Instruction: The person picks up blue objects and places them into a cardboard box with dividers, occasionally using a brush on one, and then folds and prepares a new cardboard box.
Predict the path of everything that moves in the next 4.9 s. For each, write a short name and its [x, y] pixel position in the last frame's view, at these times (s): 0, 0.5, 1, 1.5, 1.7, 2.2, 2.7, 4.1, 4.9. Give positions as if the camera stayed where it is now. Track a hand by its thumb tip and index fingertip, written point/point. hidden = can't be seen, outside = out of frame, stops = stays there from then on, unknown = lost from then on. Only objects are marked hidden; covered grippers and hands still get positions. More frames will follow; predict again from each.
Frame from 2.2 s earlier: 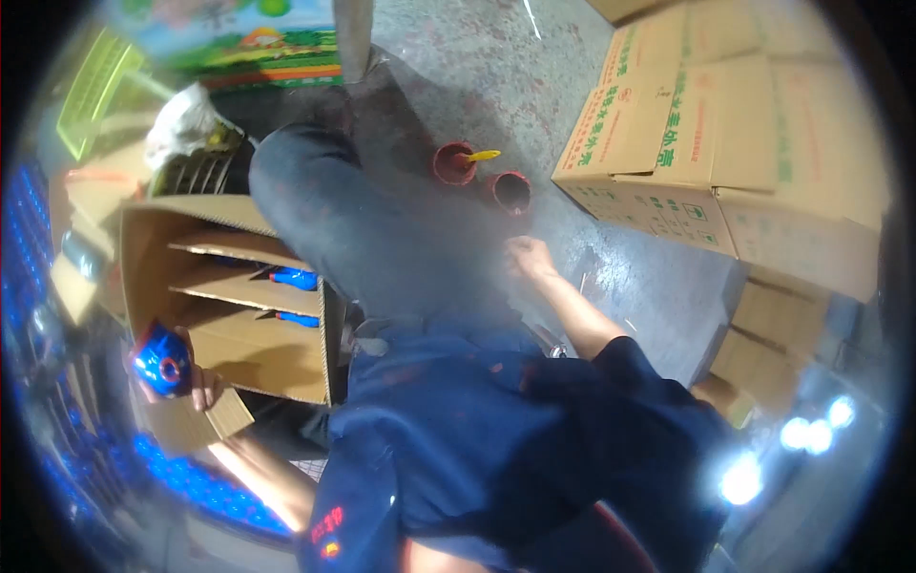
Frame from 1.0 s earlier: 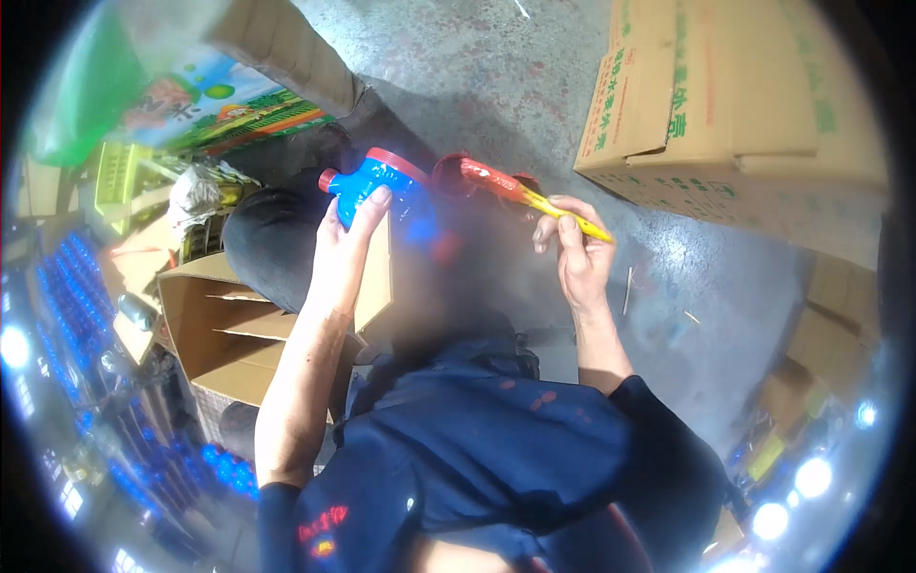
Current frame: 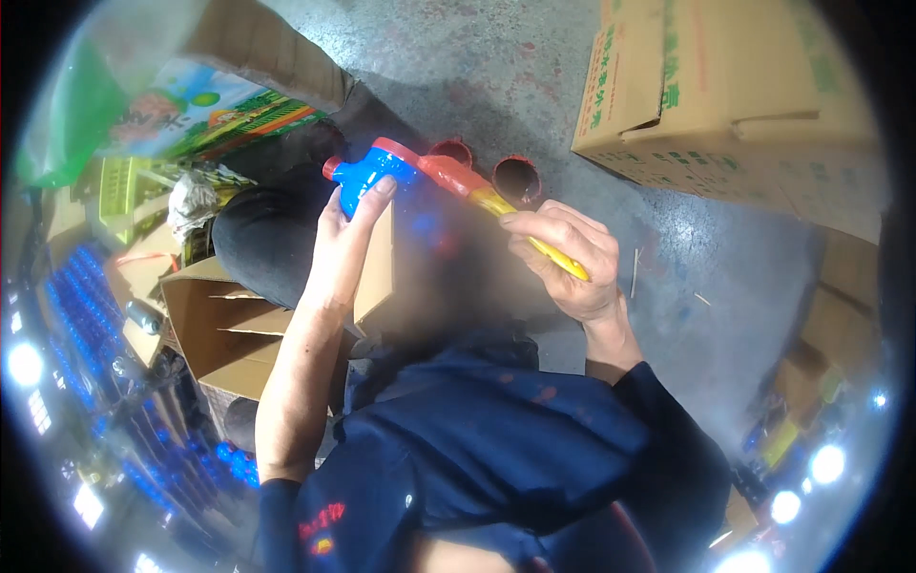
blue housing with red rims: [386, 189] [353, 188] [320, 166] [195, 277] [230, 277] hidden hidden hidden hidden
yellow-handled paintbrush: [498, 208] [481, 161] hidden hidden hidden hidden hidden hidden hidden
stack of small cardboard cards: [374, 269] [308, 272] [326, 273] [327, 392] [312, 451] [323, 484] [165, 387] [549, 425] [524, 458]
blue housing with red rims: hidden hidden hidden hidden hidden hidden [293, 534] [554, 427] [325, 436]
left hand: [383, 180]/[382, 185] [295, 174]/[373, 167] [263, 189]/[341, 159] [282, 373]/[322, 365] [278, 441]/[296, 441] [298, 481]/[307, 477] [164, 391]/[157, 393] [537, 444]/[560, 463] [501, 451]/[504, 450]
right hand: [508, 246]/[512, 221] [471, 159]/[469, 157] [368, 228]/[382, 159] [184, 265]/[177, 242] [218, 273]/[215, 253] [322, 249]/[332, 236] [176, 337]/[168, 321] [196, 292]/[186, 283] [284, 456]/[319, 482]

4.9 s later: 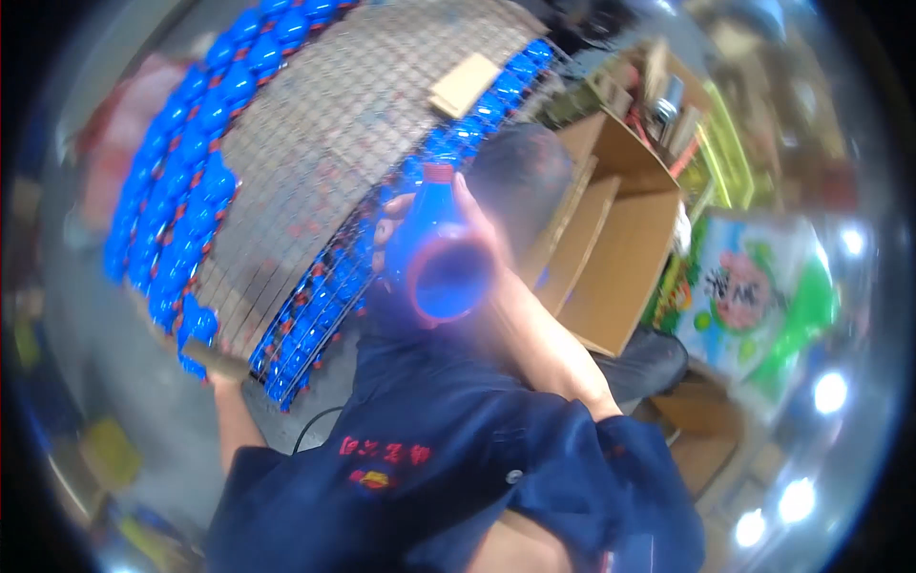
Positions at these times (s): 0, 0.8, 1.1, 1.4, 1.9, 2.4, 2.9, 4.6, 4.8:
stack of small cardboard cards: [216, 360] [212, 349] [310, 282] [386, 231] [475, 258] [208, 230] [204, 224] [490, 298] [489, 289]
blue housing with red rims: [444, 251] [593, 243] [606, 214] hidden hidden hidden hidden hidden hidden
blue housing with red rims: [199, 327] [220, 238] [355, 154] [453, 134] [614, 156] [640, 209] [649, 243] hidden hidden
blue housing with red rims: [216, 183] [216, 183] [216, 183] [216, 183] [216, 183] [203, 184] [209, 182] [660, 257] [639, 230]
left hand: [229, 333]/[224, 329] [193, 279]/[218, 289] [327, 202]/[356, 218] [416, 170]/[446, 193] [568, 200]/[588, 255] [206, 189]/[181, 178] [217, 186]/[202, 183] [503, 297]/[485, 259] [481, 277]/[507, 281]
right hand: [465, 173]/[390, 207] [641, 246]/[602, 218] [614, 204]/[616, 199] [518, 195]/[530, 195] [650, 192]/[609, 161] [592, 243]/[651, 227] [657, 251]/[658, 241] [643, 258]/[672, 254] [639, 218]/[651, 220]

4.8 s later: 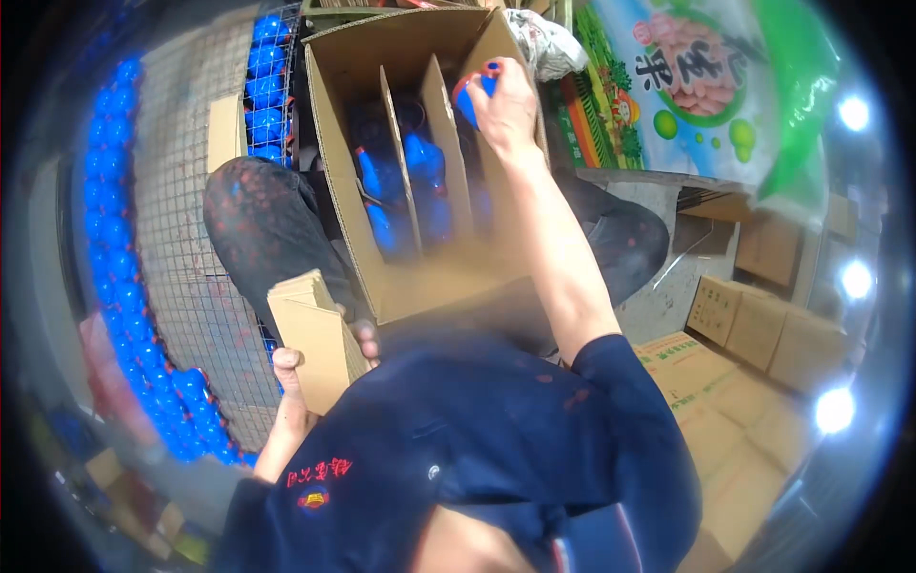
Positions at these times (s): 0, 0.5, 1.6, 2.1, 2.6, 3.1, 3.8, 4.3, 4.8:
stack of small cardboard cards: [318, 341] [207, 192] [357, 35] [378, 29] outside [203, 357] [273, 449] [239, 396] [237, 440]
small cardboard card: hidden hidden [453, 29] [474, 86] [485, 118] hidden hidden hidden hidden
blue housing with red rims: [260, 463] [260, 463] [260, 463] [260, 463] [260, 463] [260, 463] [245, 419] [258, 341] [395, 247]
left hand: [289, 353]/[344, 304] [159, 183]/[215, 131] outside outside outside [172, 355]/[180, 345] [246, 432]/[262, 424] [216, 388]/[220, 376] [193, 405]/[202, 391]
right hand: [473, 81]/[489, 70] [451, 116]/[459, 109] [456, 41]/[458, 23] [419, 74]/[419, 63] [475, 87]/[470, 85] [492, 59]/[488, 40] [213, 353]/[205, 345] [226, 235]/[206, 319] [413, 167]/[324, 190]

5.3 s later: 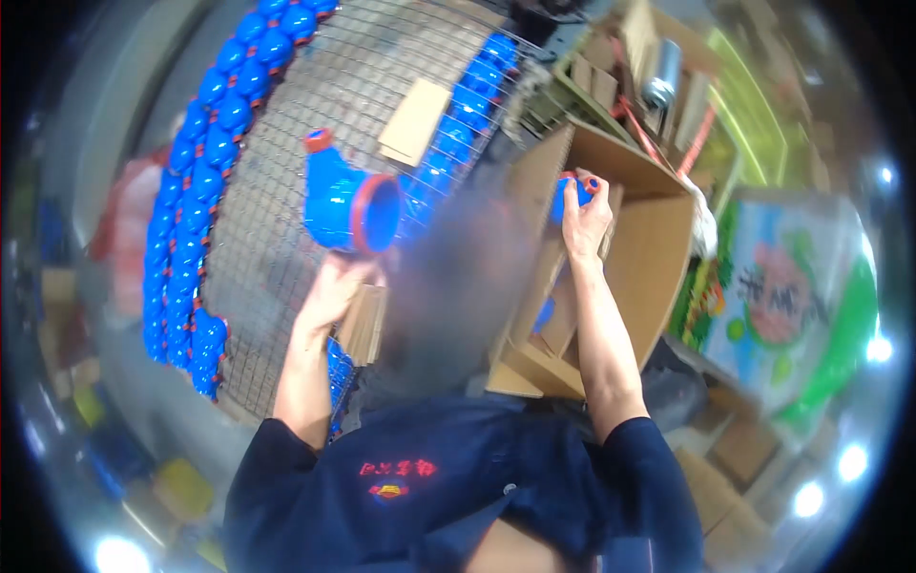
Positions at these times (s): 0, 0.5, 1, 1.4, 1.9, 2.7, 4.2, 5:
stack of small cardboard cards: [362, 324] [363, 305] [247, 304] [226, 342] [267, 332] [371, 339] hidden [616, 309]
blue housing with red rims: [348, 203] [393, 162] [554, 324] [537, 359] [619, 215] [590, 216] hidden hidden
blue housing with red rims: [209, 335] [209, 335] [209, 326] [209, 321] [280, 270] [432, 221] [596, 210] hidden
left hand: [374, 259]/[382, 259] [413, 238]/[417, 245] [239, 273]/[242, 277] [223, 323]/[196, 317] [250, 277]/[276, 287] [418, 277]/[392, 162] [575, 270]/[578, 264] [699, 258]/[711, 267]
right hand: [571, 185]/[582, 179] [534, 186]/[540, 174] [521, 341]/[568, 264] [527, 345]/[570, 333] [622, 207]/[640, 203] [592, 200]/[598, 182] [583, 210]/[593, 209] [575, 77]/[585, 78]

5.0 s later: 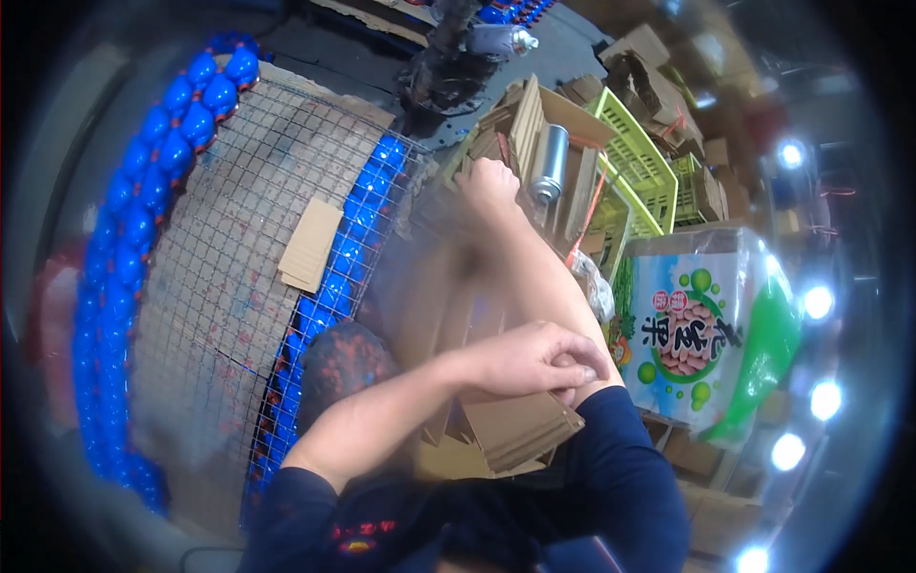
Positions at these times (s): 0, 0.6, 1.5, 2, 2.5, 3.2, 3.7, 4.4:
stack of small cardboard cards: [521, 425] [472, 348] [353, 509] [383, 506] [384, 506] [212, 373] [210, 494] [242, 534]
blue housing with red rims: [149, 483] [149, 483] [149, 483] [149, 483] [149, 483] [149, 483] [149, 483] [226, 416]
bundle of long cardboard strips: [487, 148] [507, 251] [381, 361] [438, 366] [414, 364] [247, 276] stops
long cardboard strip: hidden hidden [512, 341] hidden hidden [458, 325] stops
long cardboard strip: hidden hidden hidden hidden [482, 378] [475, 397] stops
left hand: [591, 373]/[605, 371] [510, 223]/[560, 264] [400, 470]/[404, 436] [439, 473]/[441, 439] [439, 468]/[440, 439] [204, 339]/[200, 327] [177, 492]/[183, 494] [183, 487]/[196, 483]
right hand: [467, 179]/[477, 177] [571, 264]/[584, 261] [502, 393]/[511, 372] [483, 402]/[474, 386] [484, 375]/[494, 358] [485, 369]/[487, 366] [537, 316]/[547, 293] [215, 415]/[215, 422]

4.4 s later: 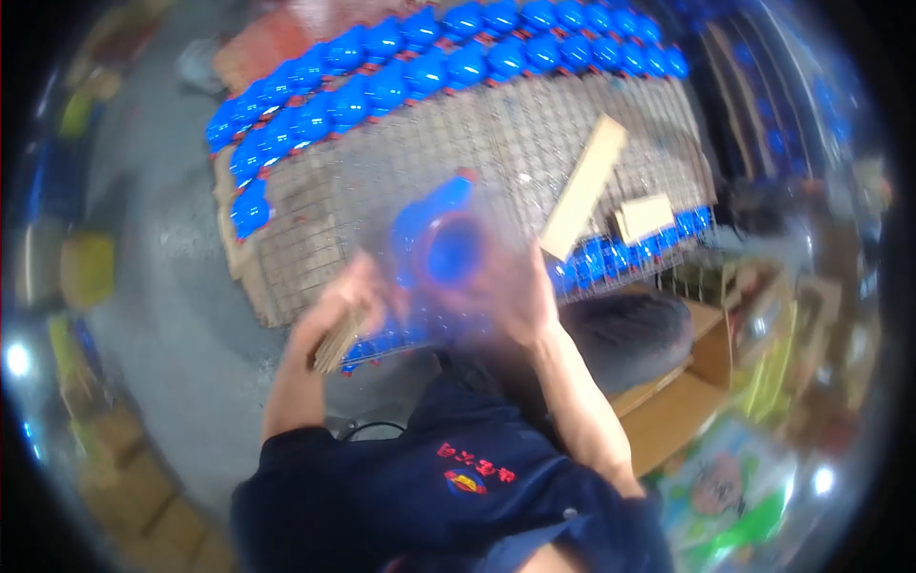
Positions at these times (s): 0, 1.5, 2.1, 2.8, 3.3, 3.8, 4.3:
stack of small cardboard cards: [338, 340] [578, 385] [543, 232] [393, 185] [516, 382] [581, 409] [707, 356]
blue housing with red rims: [441, 241] [562, 389] hidden hidden hidden hidden [610, 378]
blue housing with red rims: [250, 211] [640, 311] [679, 403] [605, 405] stops
blue housing with red rims: [348, 103] [348, 103] [348, 103] [411, 124] [654, 320] [697, 441] [657, 416]
left hand: [330, 244]/[350, 256] [611, 343]/[644, 266] [579, 189]/[573, 175] [400, 137]/[416, 147] [572, 303]/[580, 330] [601, 400]/[589, 384] [732, 343]/[719, 348]
right hand: [531, 241]/[483, 240] [583, 354]/[595, 345] [662, 424]/[690, 400] [648, 393]/[668, 383] [639, 383]/[684, 336] [656, 441]/[701, 442] [632, 417]/[657, 416]

